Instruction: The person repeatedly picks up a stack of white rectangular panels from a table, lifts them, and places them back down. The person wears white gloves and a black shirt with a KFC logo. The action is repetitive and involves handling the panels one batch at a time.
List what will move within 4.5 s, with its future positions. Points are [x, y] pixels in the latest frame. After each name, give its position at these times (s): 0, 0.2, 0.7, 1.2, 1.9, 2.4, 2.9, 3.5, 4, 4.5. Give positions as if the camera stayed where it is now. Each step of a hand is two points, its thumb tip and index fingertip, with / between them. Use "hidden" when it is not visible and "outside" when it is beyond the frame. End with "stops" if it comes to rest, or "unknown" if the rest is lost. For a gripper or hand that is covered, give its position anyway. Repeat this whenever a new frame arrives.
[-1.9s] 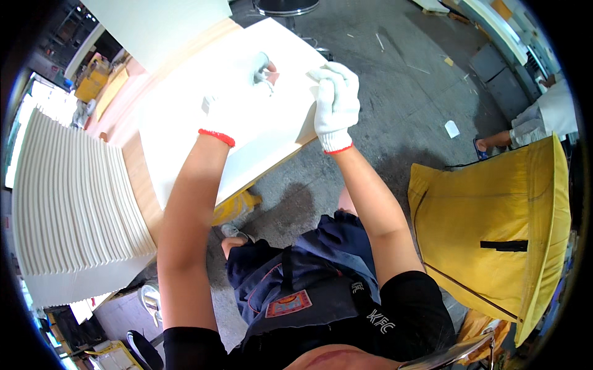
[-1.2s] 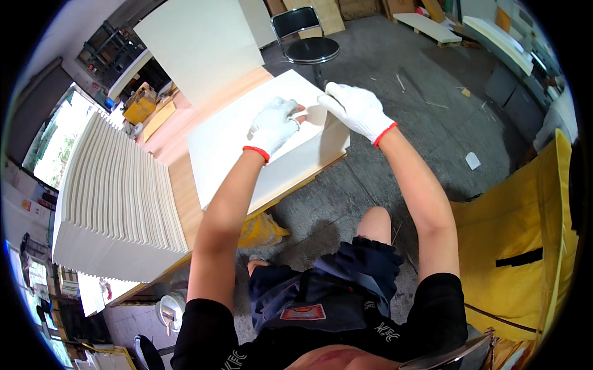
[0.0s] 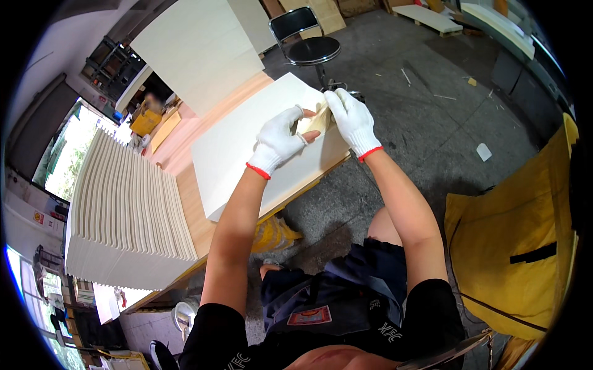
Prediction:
left hand: [308, 131]/[308, 115] [308, 129]/[306, 115] [312, 134]/[308, 118] [310, 131]/[308, 116] [312, 127]/[309, 116] [313, 132]/[309, 118] [308, 125]/[311, 115] [315, 131]/[312, 116] [299, 119]/[310, 110] [304, 123]/[313, 116]
right hand: [327, 94]/[333, 104] [328, 94]/[333, 105] [327, 95]/[332, 104] [327, 95]/[333, 104] [326, 95]/[333, 105] [326, 97]/[332, 105] [326, 96]/[332, 104] [326, 96]/[333, 106] [331, 111]/[348, 112] [326, 96]/[332, 105]

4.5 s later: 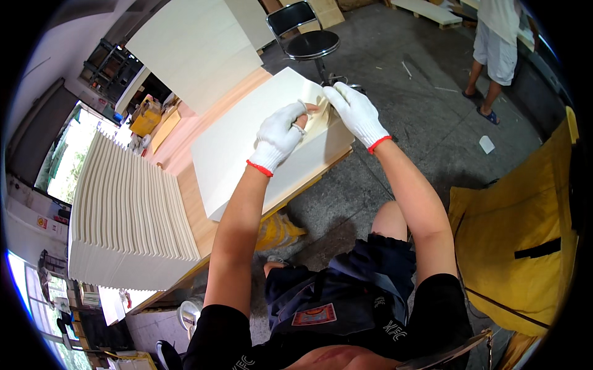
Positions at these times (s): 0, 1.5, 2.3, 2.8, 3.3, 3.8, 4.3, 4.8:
batch of white paper sheets: [248, 133] [252, 130] [153, 152] [119, 132] [189, 6] [66, 151] [93, 185] [92, 184]
left hand: [304, 118]/[314, 111] [296, 133]/[304, 107] [115, 176]/[118, 177] [98, 168]/[105, 167] [88, 181]/[39, 164] [42, 243]/[39, 236] [75, 262]/[72, 256] [76, 263]/[74, 258]
right hand: [327, 90]/[334, 99] [353, 87]/[356, 94] [217, 223]/[211, 180] [191, 210]/[179, 159] [195, 73]/[212, 24] [56, 166]/[63, 156] [74, 221]/[77, 197] [79, 224]/[80, 210]

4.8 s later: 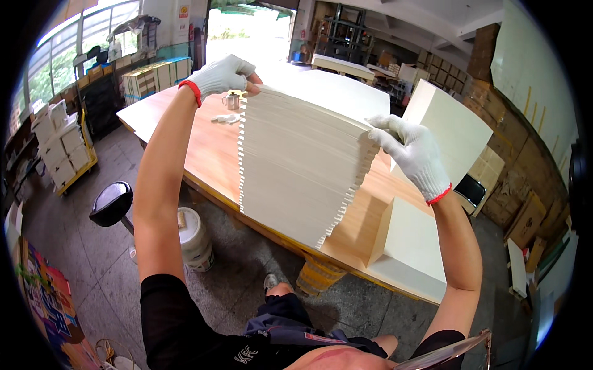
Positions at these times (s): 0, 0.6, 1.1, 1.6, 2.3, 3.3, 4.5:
batch of white paper sheets: [322, 92] [323, 94] [318, 89] [341, 81] stops
left hand: [254, 91]/[253, 85] [254, 93]/[253, 85] [252, 94]/[249, 85] [364, 182]/[375, 176] [442, 267]/[448, 265] [445, 272]/[454, 263] [444, 276]/[450, 268]
right hand: [374, 134]/[372, 124] [374, 135]/[371, 127] [370, 137]/[369, 126] [445, 261]/[457, 253] [464, 265]/[461, 272] [468, 271]/[460, 272] [463, 272]/[463, 268]

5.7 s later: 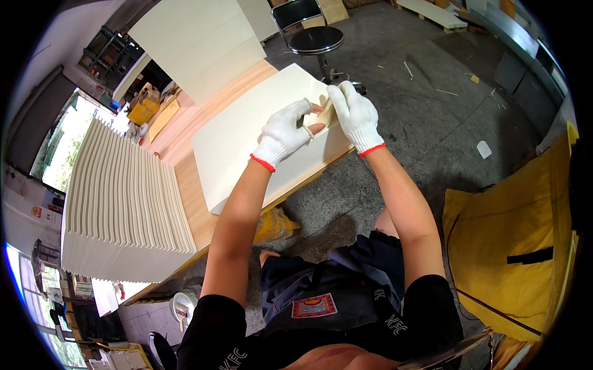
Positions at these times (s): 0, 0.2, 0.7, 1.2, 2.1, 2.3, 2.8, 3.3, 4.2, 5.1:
batch of white paper sheets: [251, 129] [250, 128] [251, 128] [249, 129] [251, 129] [251, 129] [251, 127] [252, 127] [212, 74] [124, 152]
left hand: [319, 123]/[317, 112] [319, 123]/[316, 109] [319, 125]/[315, 113] [310, 115]/[316, 106] [309, 117]/[320, 103] [310, 118]/[318, 111] [317, 125]/[317, 111] [312, 119]/[317, 109] [245, 103]/[239, 97] [101, 160]/[106, 162]
right hand: [333, 99]/[330, 91] [333, 99]/[328, 90] [331, 96]/[331, 91] [329, 94]/[334, 96] [336, 113]/[352, 105] [324, 100]/[335, 97] [337, 91]/[337, 92] [335, 92]/[336, 95] [277, 122]/[288, 101] [213, 214]/[207, 165]

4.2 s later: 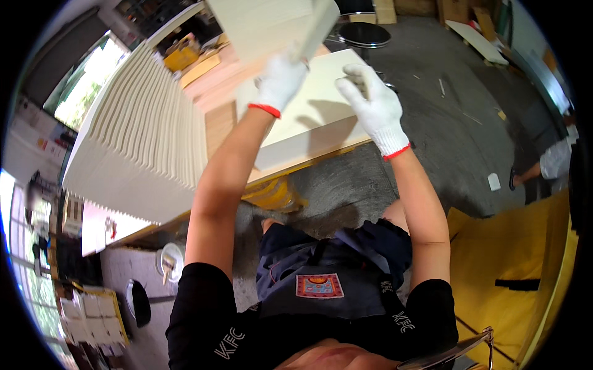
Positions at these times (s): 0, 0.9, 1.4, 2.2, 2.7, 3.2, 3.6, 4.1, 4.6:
batch of white paper sheets: [273, 32] [184, 71] outside [117, 94] [112, 99] [113, 100] [113, 101] [111, 104] [106, 85]
left hand: [301, 65]/[295, 59] [142, 80]/[145, 85] [172, 77]/[109, 20] [66, 170]/[68, 165] [70, 178]/[69, 172] [71, 178]/[69, 174] [71, 179]/[70, 174] [71, 180]/[70, 176] [65, 194]/[55, 191]
right hand: [335, 86]/[345, 73] [239, 163]/[246, 114] [303, 27]/outside [86, 107]/[113, 81] [93, 129]/[97, 115] [94, 129]/[97, 117] [94, 130]/[96, 119] [93, 132]/[95, 122] [192, 142]/[170, 117]

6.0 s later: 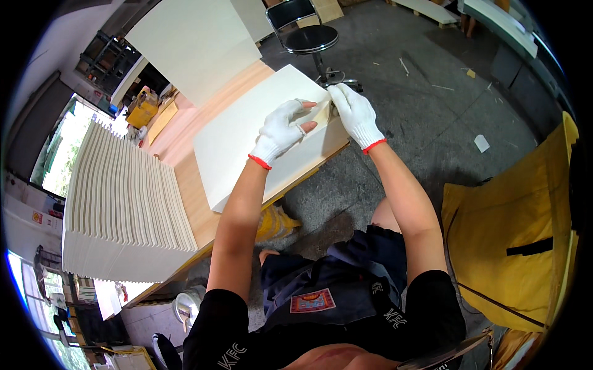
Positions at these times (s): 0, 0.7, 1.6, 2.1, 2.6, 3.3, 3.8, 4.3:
right hand: [332, 89]/[333, 93] [331, 92]/[333, 97] [328, 93]/[332, 99] [328, 93]/[333, 98] [328, 92]/[334, 98] [329, 92]/[333, 98] [330, 92]/[334, 98] [330, 103]/[338, 96]

